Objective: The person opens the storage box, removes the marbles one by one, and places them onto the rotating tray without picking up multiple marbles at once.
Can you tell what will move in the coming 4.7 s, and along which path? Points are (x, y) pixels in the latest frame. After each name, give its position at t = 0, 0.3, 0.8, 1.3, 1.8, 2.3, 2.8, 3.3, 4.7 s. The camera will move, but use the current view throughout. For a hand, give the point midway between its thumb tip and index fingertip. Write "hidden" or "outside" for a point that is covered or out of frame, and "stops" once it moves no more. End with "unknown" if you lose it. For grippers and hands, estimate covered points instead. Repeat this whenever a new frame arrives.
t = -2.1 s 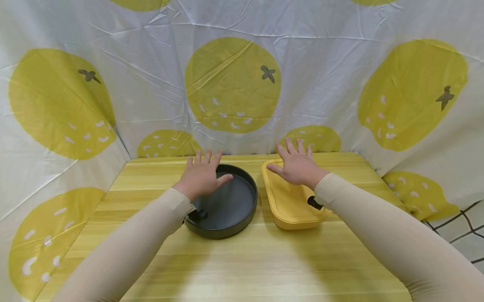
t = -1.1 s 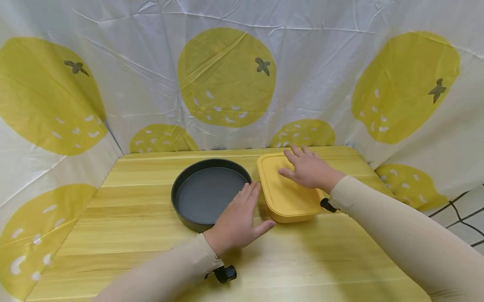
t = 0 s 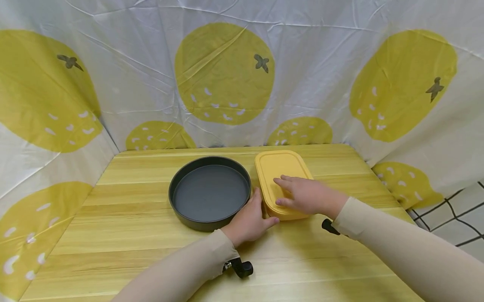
yellow box lid: (285, 180) (285, 180) (286, 180) (286, 180) (288, 176) (289, 170) (293, 159) (307, 159) (332, 169)
right hand: (281, 192) (280, 202) (282, 207) (281, 207) (283, 200) (289, 194) (301, 182) (317, 175) (357, 179)

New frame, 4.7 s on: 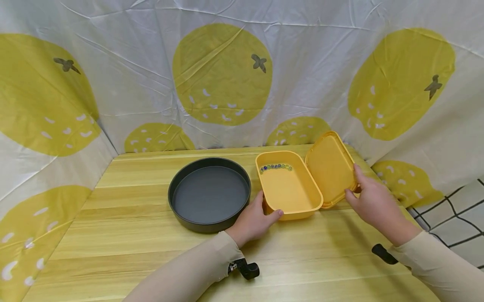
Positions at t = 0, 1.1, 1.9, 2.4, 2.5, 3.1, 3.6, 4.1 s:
yellow box lid: (331, 169) (337, 173) (339, 178) (337, 182) stops
left hand: (279, 200) (280, 200) (280, 200) (280, 200) (280, 200) (281, 200) (276, 198) (224, 182)
right hand: (357, 178) (371, 184) (373, 196) (376, 199) (377, 197) (377, 195) (367, 180) (344, 163)

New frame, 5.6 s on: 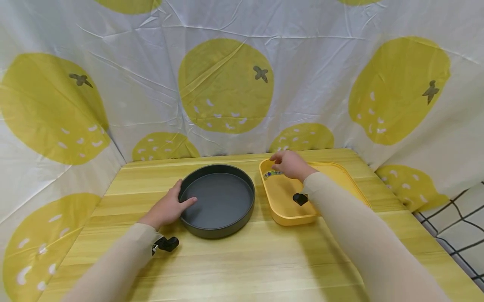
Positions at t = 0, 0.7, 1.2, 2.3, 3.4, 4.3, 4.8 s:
green glass marble: (273, 173) hidden hidden hidden (233, 175) (195, 188) (195, 188)
right hand: (276, 165) (272, 177) (271, 180) (270, 173) (237, 178) (236, 174) (269, 163)

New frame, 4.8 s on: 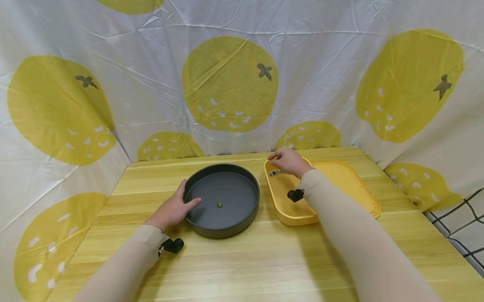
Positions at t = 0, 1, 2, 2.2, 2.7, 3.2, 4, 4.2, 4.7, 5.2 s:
dark blue glass marble: (271, 174) hidden hidden hidden hidden (260, 158) (234, 169) (231, 171) (228, 174) (220, 192)
right hand: (274, 162) (275, 180) (274, 180) (273, 179) (275, 169) (263, 160) (236, 169) (233, 171) (230, 171) (244, 163)

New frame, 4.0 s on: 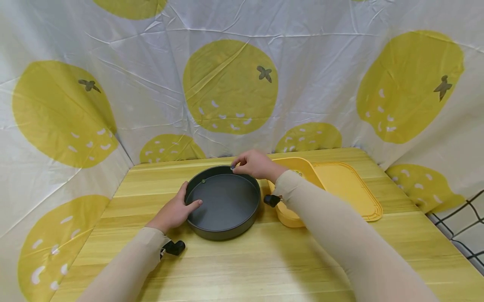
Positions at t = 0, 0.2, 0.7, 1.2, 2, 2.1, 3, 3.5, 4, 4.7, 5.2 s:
dark blue glass marble: (232, 169) (228, 170) (226, 173) (198, 187) stops
bright blue glass marble: (275, 174) (275, 174) (275, 174) (275, 174) (275, 174) (275, 174) (275, 176) (275, 177) (273, 173) (262, 162) (247, 163)
right hand: (237, 170) (234, 172) (230, 173) (245, 165) (279, 168) (280, 170) (280, 178) (280, 179) (278, 175) (267, 163) (252, 165)

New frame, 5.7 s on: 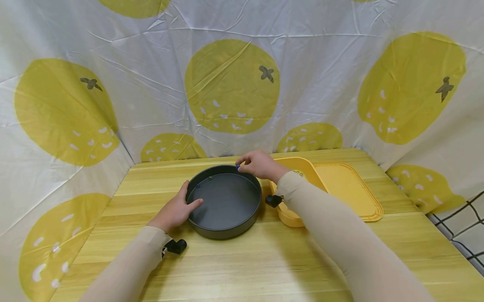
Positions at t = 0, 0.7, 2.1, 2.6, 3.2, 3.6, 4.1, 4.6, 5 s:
bright blue glass marble: (238, 167) (228, 172) (205, 190) stops
right hand: (241, 168) (230, 174) (267, 159) (283, 169) (285, 176) (280, 178) (276, 180) (275, 179) (274, 176)

